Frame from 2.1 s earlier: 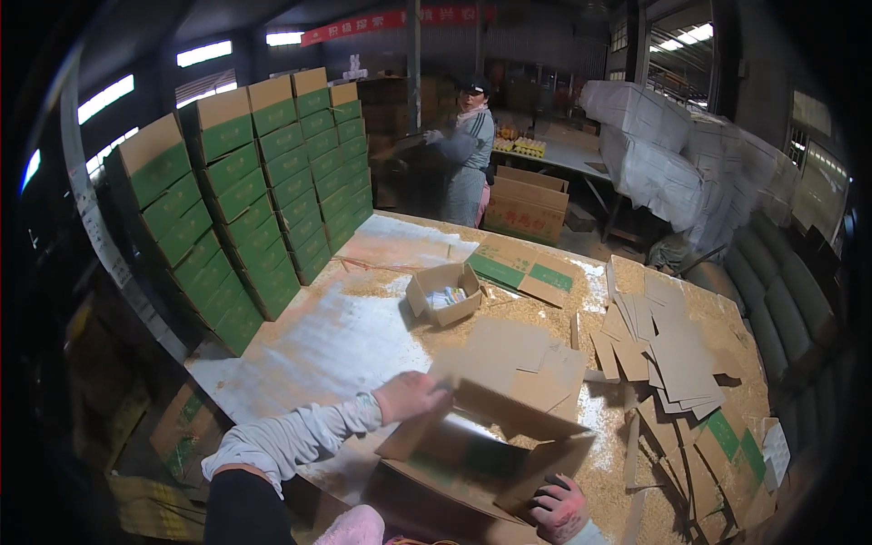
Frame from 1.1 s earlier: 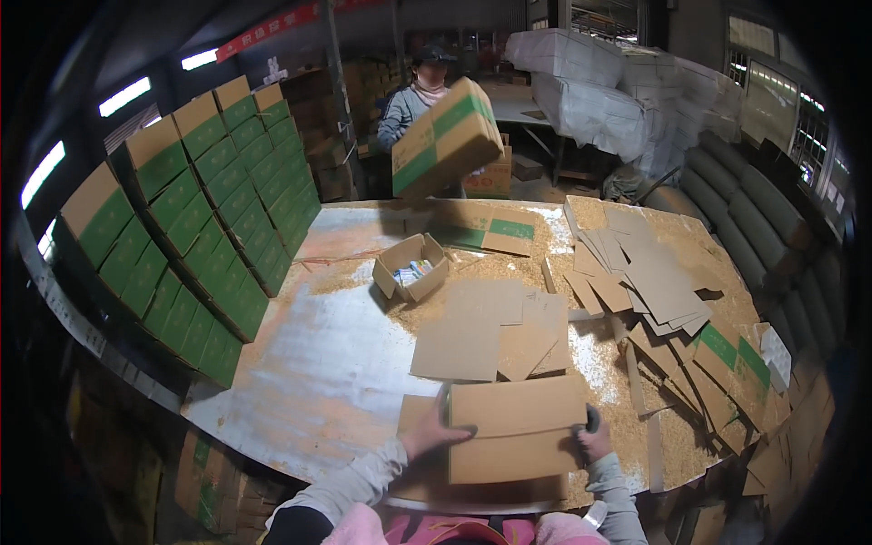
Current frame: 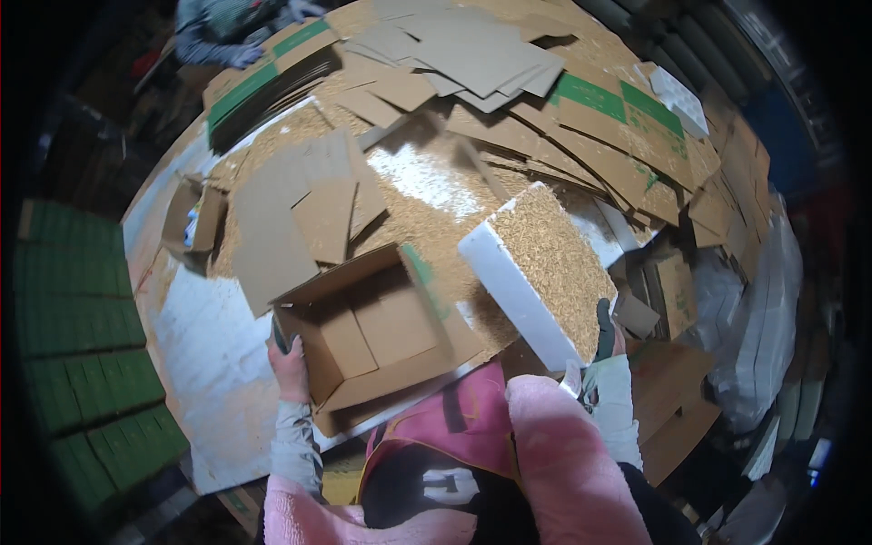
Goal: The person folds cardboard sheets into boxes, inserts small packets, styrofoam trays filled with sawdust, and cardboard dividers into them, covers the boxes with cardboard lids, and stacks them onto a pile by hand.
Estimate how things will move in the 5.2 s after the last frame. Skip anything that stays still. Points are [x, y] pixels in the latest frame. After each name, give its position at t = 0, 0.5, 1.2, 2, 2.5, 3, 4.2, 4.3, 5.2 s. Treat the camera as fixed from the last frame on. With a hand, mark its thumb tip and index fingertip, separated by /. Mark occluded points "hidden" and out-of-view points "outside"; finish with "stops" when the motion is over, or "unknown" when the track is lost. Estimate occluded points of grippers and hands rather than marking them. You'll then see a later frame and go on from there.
green and brown cardboard box: [362, 330] [405, 299] stops
styrofoam tray of sawdust: [542, 277] [391, 280] [420, 308] stops
small colorful packet: hidden hidden hidden hidden [306, 229] [434, 289] stops
cardboard divider sheet: hidden hidden [336, 210] [368, 136] [378, 98] [350, 287] [329, 291] [346, 296] [403, 277]
cardboard divider sheet: hidden hidden hidden hidden hidden hidden hidden [374, 284] [439, 132]
left hand: [297, 337]/[283, 318] [307, 296]/[309, 283] [215, 216]/[201, 211] [260, 194]/[254, 190] [276, 244]/[269, 223] [348, 302]/[308, 262] [329, 281]/[297, 249] [343, 291]/[309, 255] [356, 344]/[357, 322]
right hand: [606, 299]/[588, 294] [457, 258]/[454, 239] [378, 214]/[385, 187] [532, 133]/[529, 142] [524, 131]/[527, 125] [394, 404]/[385, 372] [367, 356]/[361, 303] [377, 331]/[370, 264] [518, 108]/[526, 99]

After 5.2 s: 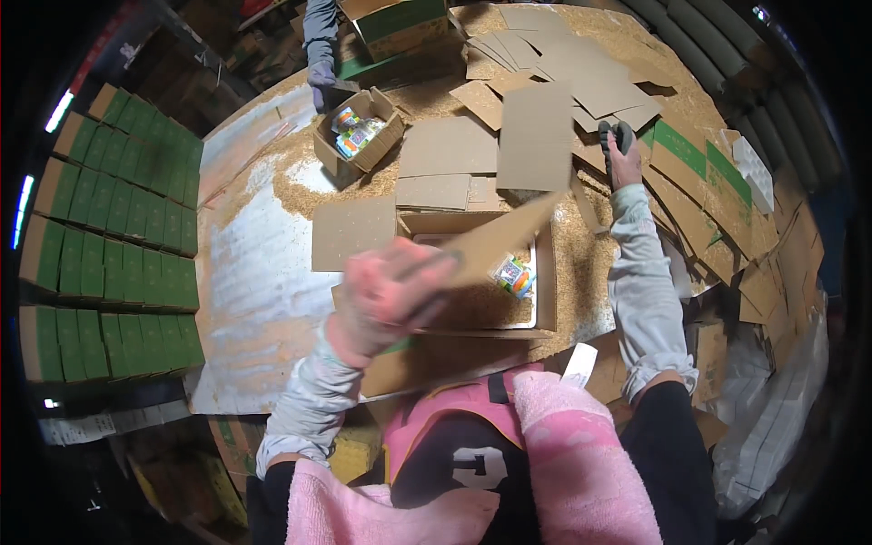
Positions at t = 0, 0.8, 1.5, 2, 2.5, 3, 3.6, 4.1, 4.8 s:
green and brown cardboard box: [477, 279] [471, 279] [248, 302] stops
cardboard divider sheet: [484, 252] [237, 313] stops
cardboard divider sheet: [535, 136] [510, 138] stops
green and brown cardboard box: [409, 357] [409, 357] [409, 357] [453, 271] [477, 251] [467, 267] [468, 280] [464, 292] [455, 305]
left hand: [439, 292]/[451, 269] [441, 295]/[409, 267] [384, 354]/[364, 346] [344, 299]/[347, 295] [369, 273]/[372, 272] [475, 277]/[504, 249] [421, 286]/[391, 236] [397, 278]/[384, 256] [387, 293]/[377, 269]
right hand: [608, 131]/[615, 125] [521, 288]/[545, 260] [297, 283]/[312, 256] [520, 314]/[509, 292] [511, 294]/[499, 275] [547, 324]/[520, 273] [531, 279]/[546, 239] [583, 256]/[576, 251] [614, 215]/[635, 234]

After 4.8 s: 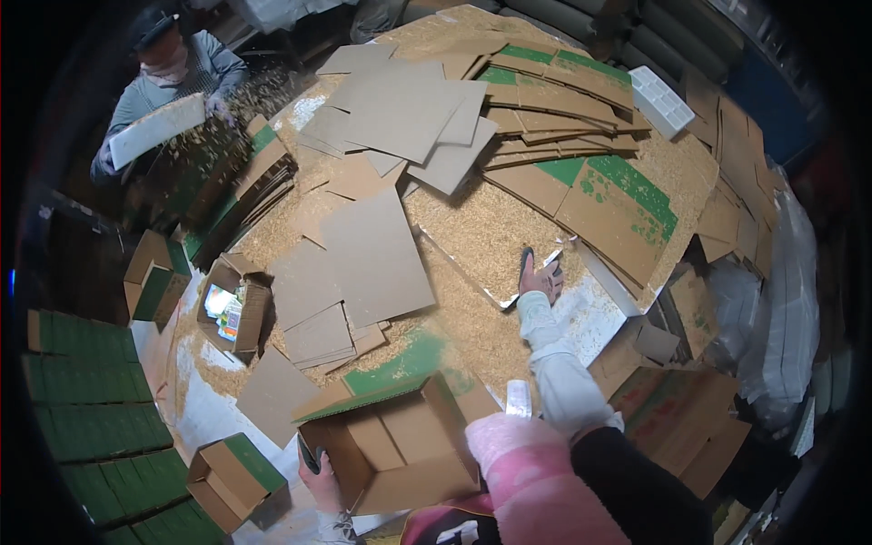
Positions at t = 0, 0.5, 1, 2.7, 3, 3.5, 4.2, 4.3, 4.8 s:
cardboard divider sheet: [377, 256] [377, 256] [377, 256] [399, 440] [192, 526] stops
green and brown cardboard box: [388, 443] [389, 425] [457, 441] [457, 441] [441, 390] [217, 478] stops
styrofoam tray of sawdust: [490, 238] [511, 276] [445, 370] hidden hidden hidden hidden hidden hidden
stack of flattened green and brown boxes: [572, 143] [572, 143] [572, 143] [572, 143] [572, 143] [572, 143] [572, 143] [589, 156] [596, 167]
left hand: [324, 456]/[306, 436] [334, 430]/[311, 412] [373, 376]/[361, 355] [325, 431]/[324, 414] [414, 420]/[386, 403] [246, 509]/[230, 512] [304, 417]/[305, 394] [425, 300]/[437, 287] [541, 200]/[538, 188]
right hand: [525, 260]/[558, 265] [583, 278]/[570, 271] [509, 352]/[505, 324] [491, 415]/[485, 409] [492, 369]/[488, 334] [259, 452]/[251, 440] [487, 310]/[506, 284] [640, 255]/[656, 259] [641, 261]/[650, 251]

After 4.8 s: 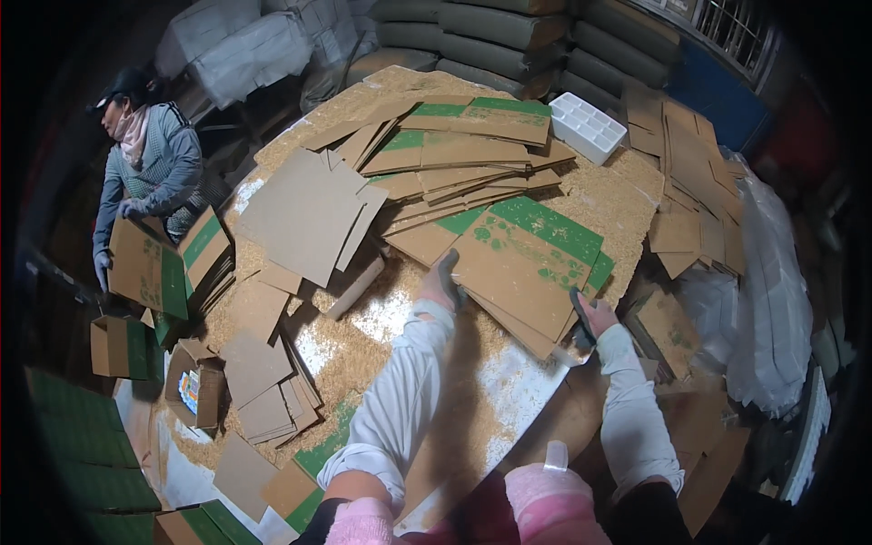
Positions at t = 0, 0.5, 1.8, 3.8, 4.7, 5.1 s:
stack of flattened green and brown boxes: [497, 225] [448, 230] [501, 173] [369, 503] stops
green and brown cardboard box: hidden hidden hidden [242, 472] [280, 417] [290, 417]
left hand: [450, 270]/[447, 257] [447, 300]/[438, 283] [493, 261]/[486, 258] [239, 527]/[252, 522] [318, 423]/[328, 394] [220, 400]/[210, 350]
right hand: [573, 307]/[583, 294] [560, 169]/[560, 174] [580, 168]/[572, 156] [262, 466]/[241, 457] [351, 452]/[332, 452] [346, 434]/[355, 360]

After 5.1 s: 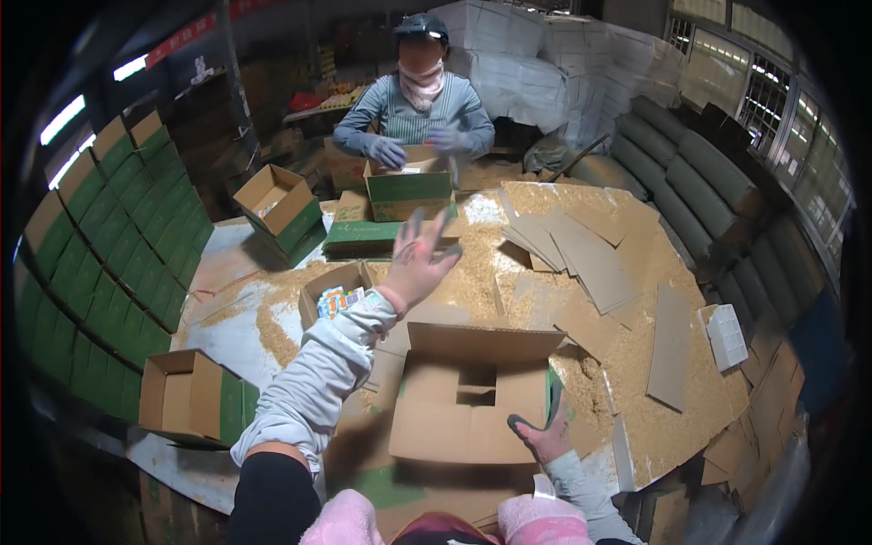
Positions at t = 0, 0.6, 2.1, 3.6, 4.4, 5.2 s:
green and brown cardboard box: [474, 395] [449, 447] [517, 432] [517, 432] [192, 375] [176, 386]
green and brown cardboard box: hidden [388, 449] [388, 449] [388, 449] [388, 449] [428, 454]
left hand: [469, 348]/[475, 309] [371, 417]/[373, 401] [465, 415]/[459, 395] [419, 432]/[417, 411] [188, 429]/[177, 417] [330, 461]/[319, 438]
right hand: [512, 434]/[549, 394] [512, 430]/[526, 422] [565, 431]/[576, 402] [607, 427]/[605, 402] [253, 372]/[261, 364] [479, 481]/[479, 430]

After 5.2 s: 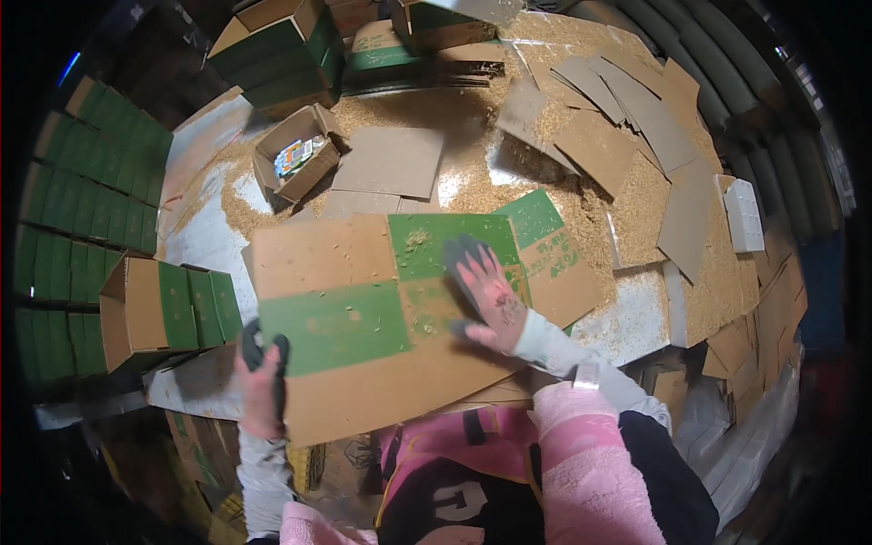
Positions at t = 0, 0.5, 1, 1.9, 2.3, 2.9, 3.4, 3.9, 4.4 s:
green and brown cardboard box: [388, 313] [403, 306] [442, 260] [424, 298] [433, 301] [466, 282] [514, 289] stops
styrofoam tray of sawdust: hidden hidden hidden [610, 205] [628, 226] [604, 223] [521, 266] [532, 285] [532, 285]
cardboard divider sheet: hidden hidden hidden hidden hidden hidden hidden [405, 164] [429, 132]
left hand: [278, 340]/[268, 314] [346, 306]/[357, 284] [466, 263]/[498, 238] [334, 351]/[329, 325] [344, 279]/[340, 264] [389, 245]/[379, 230] [420, 232]/[410, 206] [307, 125]/[294, 128] [328, 140]/[312, 135]
right hand: [455, 345]/[451, 277] [484, 289]/[479, 273] [547, 294]/[513, 266] [502, 273]/[520, 261] [644, 252]/[651, 279] [689, 265]/[673, 246] [587, 270]/[592, 249] [463, 133]/[459, 119] [499, 113]/[496, 111]

